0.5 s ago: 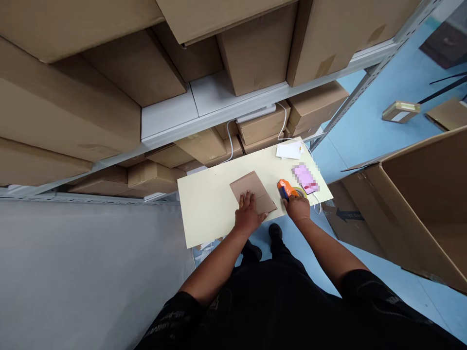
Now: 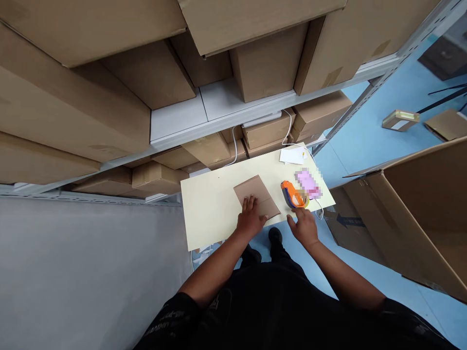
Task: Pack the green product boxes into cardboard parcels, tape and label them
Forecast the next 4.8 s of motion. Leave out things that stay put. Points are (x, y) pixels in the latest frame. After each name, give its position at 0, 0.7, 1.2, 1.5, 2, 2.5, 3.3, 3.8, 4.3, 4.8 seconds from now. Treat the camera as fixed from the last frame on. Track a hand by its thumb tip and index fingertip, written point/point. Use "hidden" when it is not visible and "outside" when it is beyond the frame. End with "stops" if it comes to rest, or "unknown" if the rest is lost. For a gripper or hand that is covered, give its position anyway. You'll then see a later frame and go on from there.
small cardboard parcel: (257, 198) (258, 201) (248, 206) stops
white label with yellow mark: (292, 155) (292, 155) (292, 155) (292, 155) (292, 155) (292, 155) (292, 155) (291, 153) (268, 161) (271, 162)
left hand: (266, 216)/(258, 199) (244, 188)/(242, 191) (232, 214)/(228, 204) (230, 220)/(224, 209) (224, 216)/(223, 216) (221, 220)/(220, 218) (214, 199)/(215, 200) (215, 194)/(214, 194) (244, 176)/(241, 171) (264, 161)/(261, 153)
right hand: (288, 215)/(290, 211) (273, 209)/(272, 214) (265, 200)/(264, 195) unknown

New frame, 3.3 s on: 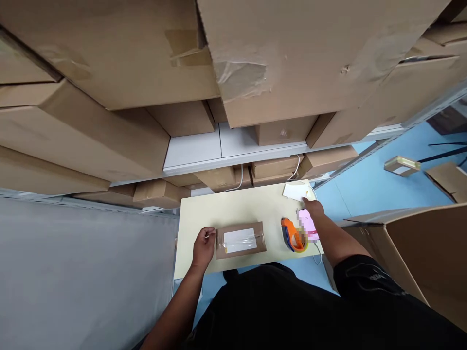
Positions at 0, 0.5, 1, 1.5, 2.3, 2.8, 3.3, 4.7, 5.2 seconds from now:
white label with yellow mark: (296, 192) (296, 191) (274, 202) (277, 205) (294, 199) (293, 200) (287, 202) (257, 207) (262, 208)
left hand: (215, 231)/(215, 231) (217, 226)/(215, 224) (249, 216)/(247, 209) (271, 204)/(268, 195) (301, 205)/(296, 204) (294, 206)/(292, 209) (280, 196)/(276, 202) (247, 200)/(244, 206) (255, 200)/(253, 190)
right hand: (303, 199)/(307, 204) (303, 192)/(307, 195) (286, 205)/(293, 208) (286, 212)/(285, 205) (295, 215)/(297, 202) (294, 212)/(295, 204) (301, 212)/(300, 206) (298, 211)/(297, 209) (303, 209)/(302, 209)

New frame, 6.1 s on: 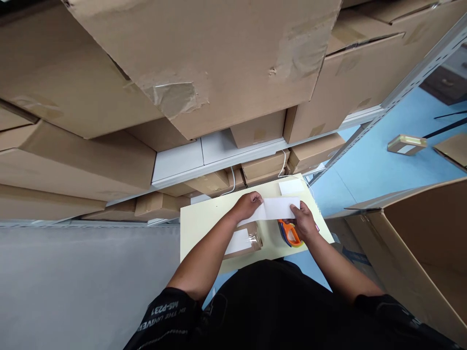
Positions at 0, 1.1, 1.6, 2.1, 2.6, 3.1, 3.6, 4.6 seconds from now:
white label with yellow mark: (253, 211) (248, 213) (241, 223) (216, 249) (204, 271) (209, 271) (212, 266) (210, 264)
white label strip remainder: (282, 208) hidden (291, 188) stops
left hand: (262, 200)/(261, 204) (246, 197)/(245, 203) (234, 209)/(237, 212) (189, 250)/(196, 243) (178, 271)/(184, 272) (180, 269)/(186, 271) (185, 264)/(191, 265) (192, 263)/(199, 266)

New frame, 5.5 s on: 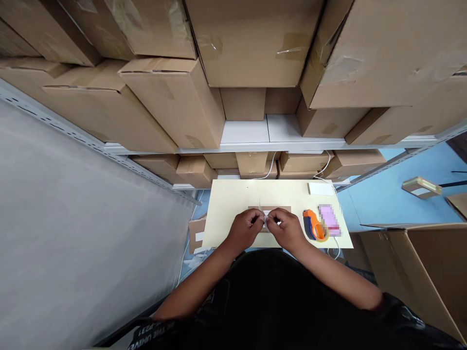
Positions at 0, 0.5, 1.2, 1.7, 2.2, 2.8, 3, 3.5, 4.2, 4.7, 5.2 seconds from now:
white label with yellow mark: (266, 217) (255, 226) (254, 223) (251, 223) (259, 219) (268, 211) (275, 210) (268, 218) (267, 221) (270, 216) (270, 219)
label backing paper: hidden (229, 228) (175, 251) (160, 239) hidden hidden hidden hidden hidden hidden hidden
left hand: (262, 217)/(264, 224) (215, 231)/(215, 234) (178, 250)/(178, 252) (171, 240)/(169, 238) (170, 222)/(167, 221) (270, 226)/(266, 227) (270, 222)/(268, 227) (258, 226)/(255, 230) (256, 227)/(252, 231) (256, 221)/(257, 225) (256, 221)/(257, 224)
right hand: (269, 219)/(269, 224) (269, 218)/(270, 222) (264, 220)/(265, 224) (260, 221)/(263, 226) (267, 217)/(270, 223) (275, 212)/(275, 217) (278, 212)/(278, 217) (282, 225)/(282, 226) (278, 228)/(278, 232) (286, 222)/(287, 228) (286, 222)/(286, 226)

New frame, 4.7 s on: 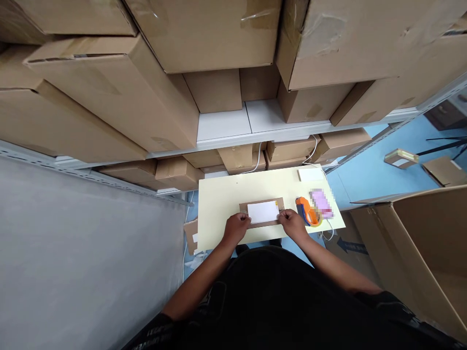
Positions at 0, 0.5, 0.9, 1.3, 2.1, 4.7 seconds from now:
left hand: (249, 219)/(250, 223) (249, 219)/(251, 221) (249, 220)/(250, 223) (249, 220)/(250, 223) (248, 219)/(250, 216) (243, 228)/(239, 209)
right hand: (280, 215)/(281, 221) (280, 215)/(280, 219) (279, 215)/(279, 219) (279, 215)/(279, 219) (282, 215)/(280, 212) (282, 236)/(282, 224)

